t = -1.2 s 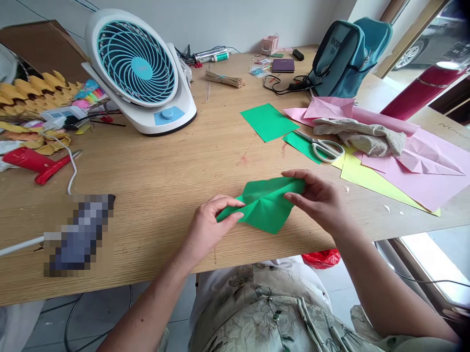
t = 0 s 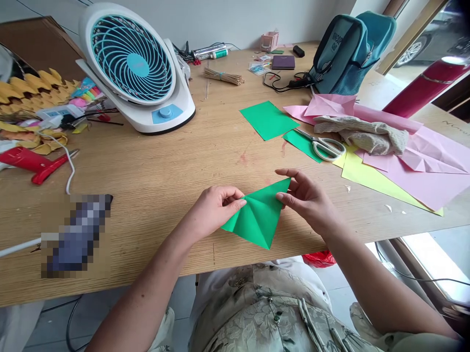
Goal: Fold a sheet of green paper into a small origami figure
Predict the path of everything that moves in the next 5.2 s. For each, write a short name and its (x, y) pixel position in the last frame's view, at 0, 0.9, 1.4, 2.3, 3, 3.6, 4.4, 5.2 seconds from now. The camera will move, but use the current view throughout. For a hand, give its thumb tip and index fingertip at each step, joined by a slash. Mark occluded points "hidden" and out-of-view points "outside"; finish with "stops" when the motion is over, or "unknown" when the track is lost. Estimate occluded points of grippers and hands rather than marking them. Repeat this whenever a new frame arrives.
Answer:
creased green origami paper: (259, 213) (248, 225) (247, 227) (246, 221) (247, 221) (247, 222) (234, 222) (244, 225)
left hand: (246, 203)/(244, 210) (245, 206)/(248, 209) (246, 208)/(249, 209) (246, 204)/(245, 206) (244, 203)/(248, 204) (241, 204)/(247, 205) (222, 216)/(221, 198) (241, 238)/(249, 226)
right hand: (276, 193)/(276, 173) (282, 218)/(259, 212) (270, 235)/(255, 228) (274, 212)/(263, 206) (268, 216)/(261, 209) (271, 218)/(259, 211) (264, 225)/(251, 219) (261, 232)/(250, 228)

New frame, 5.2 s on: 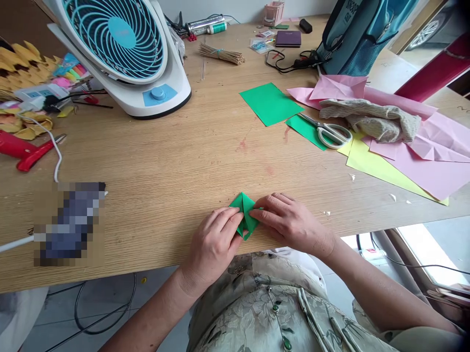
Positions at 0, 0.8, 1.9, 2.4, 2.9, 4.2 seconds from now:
creased green origami paper: (243, 214) (228, 201) (247, 200) (249, 199) (258, 183) (268, 192)
left hand: (239, 227)/(248, 215) (235, 196)/(238, 196) (229, 206)/(231, 184) (240, 197)/(241, 180) (218, 165)/(232, 158) (267, 176)/(274, 181)
right hand: (261, 221)/(249, 217) (248, 180)/(244, 164) (273, 188)/(271, 190) (276, 177)/(279, 191) (297, 168)/(279, 159) (250, 218)/(274, 141)

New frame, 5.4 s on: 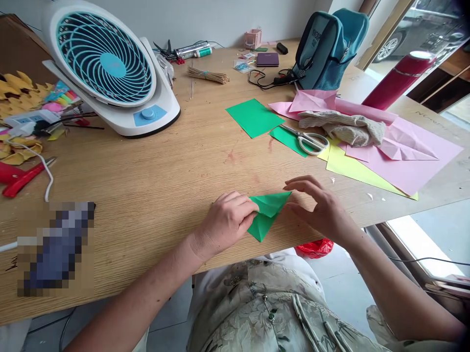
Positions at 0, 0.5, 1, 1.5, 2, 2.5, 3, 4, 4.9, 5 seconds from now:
creased green origami paper: (264, 213) (251, 211) (249, 216) (249, 214) (225, 204) (238, 218) (242, 220) (238, 225) (239, 217) (239, 218)
left hand: (254, 212)/(257, 216) (245, 212)/(245, 215) (237, 211)/(234, 218) (254, 228)/(250, 211) (225, 196)/(223, 208) (226, 208)/(227, 205) (223, 222)/(235, 215) (230, 251)/(238, 233) (260, 274)/(246, 228) (260, 274)/(246, 228)
right hand: (290, 204)/(282, 195) (284, 202)/(275, 202) (282, 204)/(281, 207) (278, 213)/(285, 213) (258, 208)/(256, 181) (254, 210)/(251, 201) (251, 207)/(247, 197) (254, 239)/(241, 229) (251, 218)/(257, 217) (251, 217)/(259, 218)

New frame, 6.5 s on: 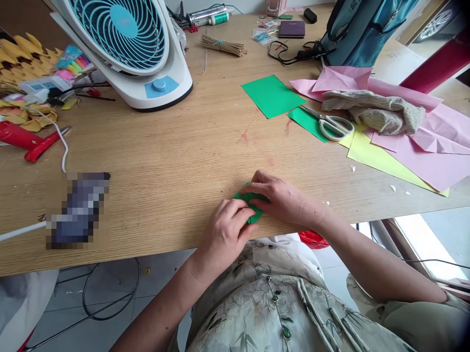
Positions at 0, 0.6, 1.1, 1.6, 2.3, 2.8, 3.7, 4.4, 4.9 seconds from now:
creased green origami paper: (250, 203) (241, 200) (240, 198) (239, 200) (236, 199) stops
left hand: (252, 220)/(253, 213) (233, 218)/(240, 215) (235, 215)/(238, 217) (232, 217)/(235, 222) (228, 218)/(230, 221) (227, 218)/(227, 223) (225, 219)/(228, 221) (219, 229)/(234, 220) (220, 231)/(235, 217)
right hand: (252, 199)/(241, 196) (261, 207)/(252, 208) (260, 201)/(255, 207) (258, 206)/(255, 208) (255, 199)/(255, 204) (253, 198)/(255, 203) stops

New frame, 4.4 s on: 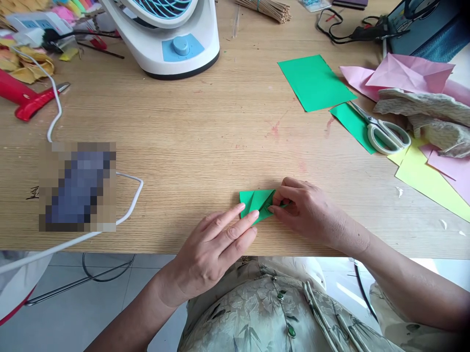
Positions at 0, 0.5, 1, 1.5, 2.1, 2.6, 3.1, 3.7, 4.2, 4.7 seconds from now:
left hand: (237, 240)/(256, 233) (238, 242)/(256, 228) (239, 240)/(254, 225) (240, 242)/(255, 227) (242, 243)/(255, 228) (274, 255)/(272, 230) (266, 272)/(270, 245) (251, 208)/(243, 207) (236, 207)/(240, 213) (244, 211)/(248, 214)
right hand: (274, 205)/(279, 210) (274, 205)/(280, 210) (273, 205)/(279, 209) (273, 205)/(277, 203) (261, 213)/(274, 202) (271, 216)/(270, 216) (273, 247)/(262, 220) (272, 259)/(264, 223) (263, 245)/(257, 214) (269, 245)/(264, 213)

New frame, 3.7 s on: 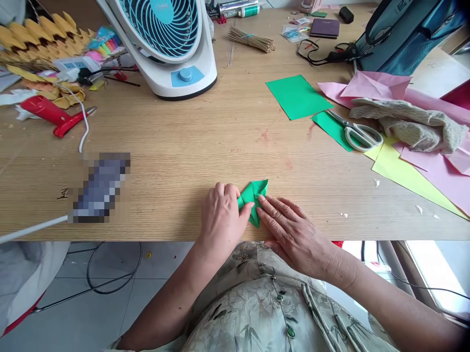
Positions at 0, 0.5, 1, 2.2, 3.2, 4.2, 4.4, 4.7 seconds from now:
creased green origami paper: (253, 199) (252, 200) (254, 202) (263, 204) (261, 197) (261, 196) stops
left hand: (246, 202)/(238, 200) (232, 200)/(235, 204) (239, 203)/(243, 206) (247, 206)/(258, 210) (251, 205)/(252, 212) (254, 207)/(255, 211) (258, 207)/(254, 212) (257, 203)/(255, 211)
right hand: (264, 243)/(256, 212) (256, 232)/(250, 206) (261, 231)/(256, 204) (273, 222)/(268, 206) (280, 217)/(276, 218) (282, 211)/(280, 217) stops

